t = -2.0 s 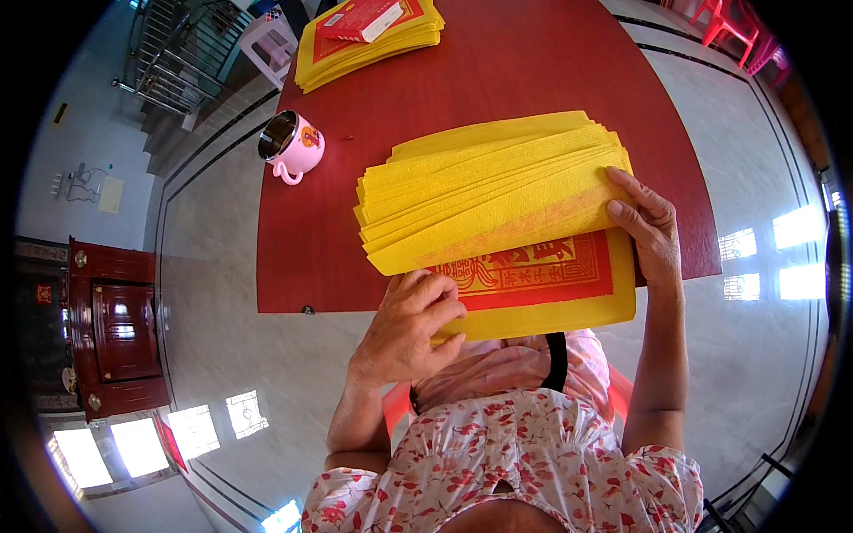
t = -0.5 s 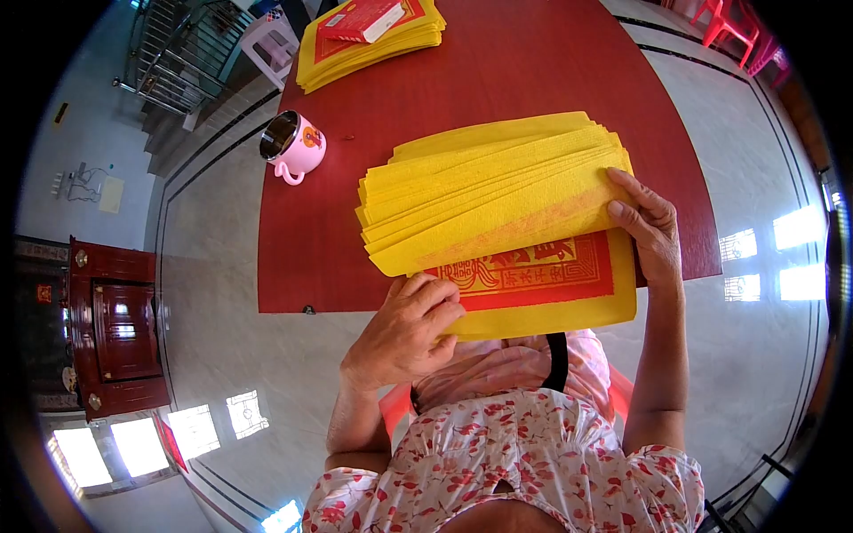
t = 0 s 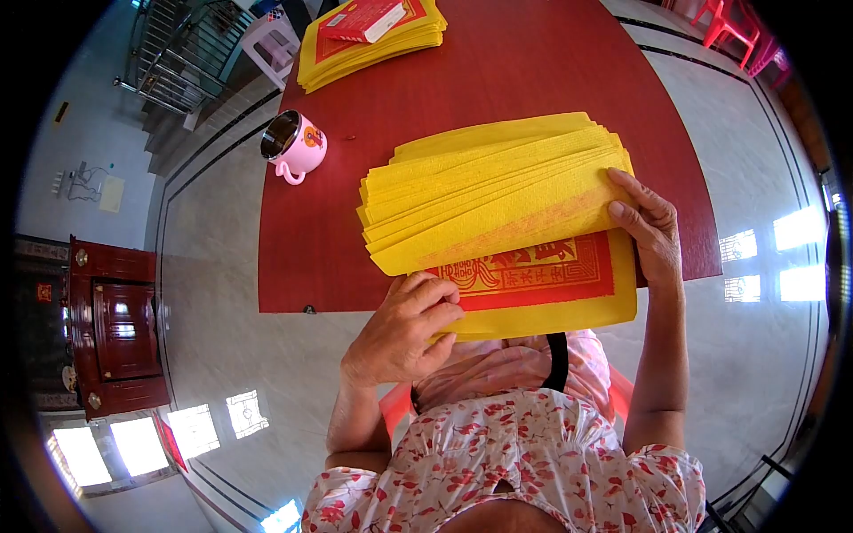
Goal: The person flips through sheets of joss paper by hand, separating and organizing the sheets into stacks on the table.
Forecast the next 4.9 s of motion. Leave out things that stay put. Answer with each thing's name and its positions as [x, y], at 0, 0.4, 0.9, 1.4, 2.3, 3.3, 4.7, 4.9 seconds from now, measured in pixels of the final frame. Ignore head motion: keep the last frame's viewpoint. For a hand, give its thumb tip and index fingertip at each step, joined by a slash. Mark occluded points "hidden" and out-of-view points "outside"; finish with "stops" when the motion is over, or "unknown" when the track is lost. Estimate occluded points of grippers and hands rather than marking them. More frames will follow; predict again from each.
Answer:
left hand: [449, 338]/[457, 316] [451, 333]/[453, 324] [435, 333]/[439, 318] [403, 286]/[396, 280] [439, 338]/[449, 308] [440, 339]/[454, 300] [415, 318]/[416, 294] [409, 304]/[405, 292]

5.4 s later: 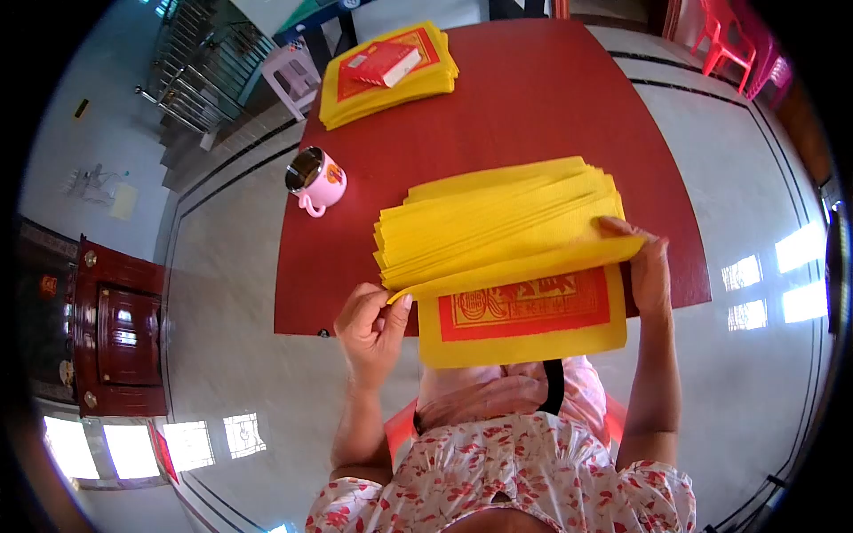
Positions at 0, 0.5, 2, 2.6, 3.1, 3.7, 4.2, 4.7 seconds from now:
thick bundle of yellow joss paper: [497, 229] [499, 221] [467, 185] [449, 29] [410, 24] [391, 40] [379, 65] [378, 73]
small red book: [381, 63] [381, 63] [381, 63] [381, 63] [364, 60] [343, 73] [271, 59] [372, 60]
left hand: [408, 297]/[399, 293] [366, 301]/[389, 305] [408, 248]/[411, 220] [339, 93]/[357, 97] [389, 59]/[378, 71] [356, 65]/[350, 64] [278, 57]/[274, 60] [379, 64]/[371, 65]
right hand: [657, 235]/[603, 219] [600, 247]/[631, 178] [576, 172]/[558, 174] [516, 62]/[509, 58] [463, 47]/[464, 43] [446, 40]/[433, 40] [426, 49]/[425, 45] [472, 66]/[484, 51]

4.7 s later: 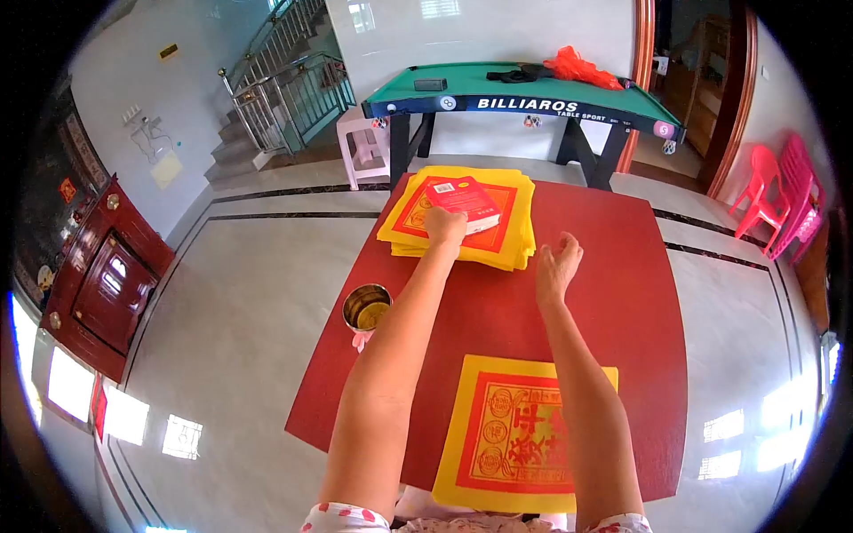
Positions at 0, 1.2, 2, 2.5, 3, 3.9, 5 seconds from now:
left hand: [468, 212]/[459, 207] [391, 328]/[360, 307] [449, 468]/[451, 456] [477, 511]/[481, 481] [473, 506]/[480, 476] [455, 512]/[472, 487] [457, 509]/[468, 487]
right hand: [548, 248]/[563, 235] [518, 346]/[517, 335] [520, 340]/[521, 332] [577, 408]/[573, 402] [583, 456]/[583, 439] [580, 459]/[579, 447] [585, 459]/[583, 453]

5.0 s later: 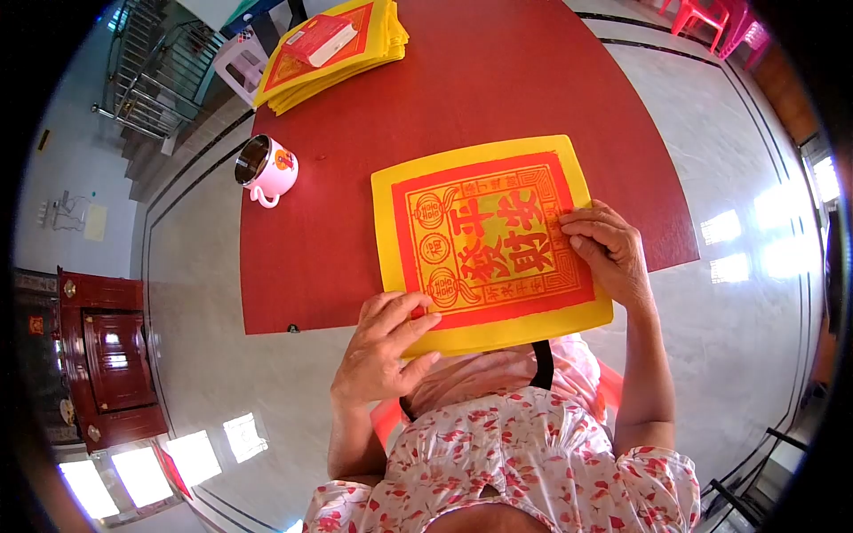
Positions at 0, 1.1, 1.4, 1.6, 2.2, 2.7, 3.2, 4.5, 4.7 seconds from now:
left hand: [435, 356]/[435, 319] [412, 307]/[404, 309] [400, 306]/[395, 304] [343, 319]/[323, 304] [435, 360]/[437, 322] [433, 363]/[444, 319] [433, 362]/[444, 320] [428, 354]/[430, 316] [418, 345]/[406, 310]
right hand: [575, 236]/[568, 227] [640, 218]/[577, 219] [581, 251]/[573, 230] [586, 232]/[577, 224] [586, 226]/[573, 216] [587, 225]/[574, 217] [588, 226]/[574, 217] [590, 226]/[575, 216] [597, 222]/[577, 216]

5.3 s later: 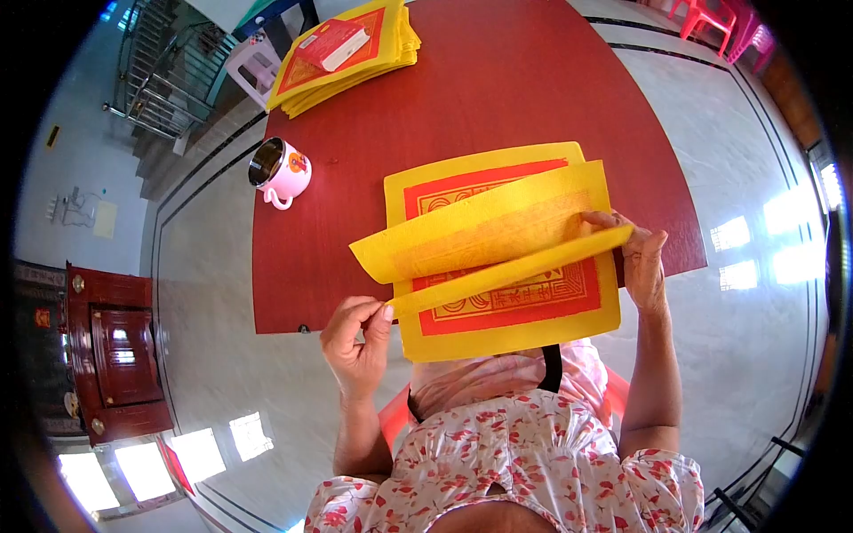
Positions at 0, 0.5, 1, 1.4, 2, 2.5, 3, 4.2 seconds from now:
left hand: [390, 309]/[383, 308] [352, 317]/[347, 310] [439, 355]/[438, 321] unknown
right hand: [667, 235]/[586, 217] [583, 239]/[579, 214] [590, 231]/[581, 211] [590, 229]/[582, 211] unknown

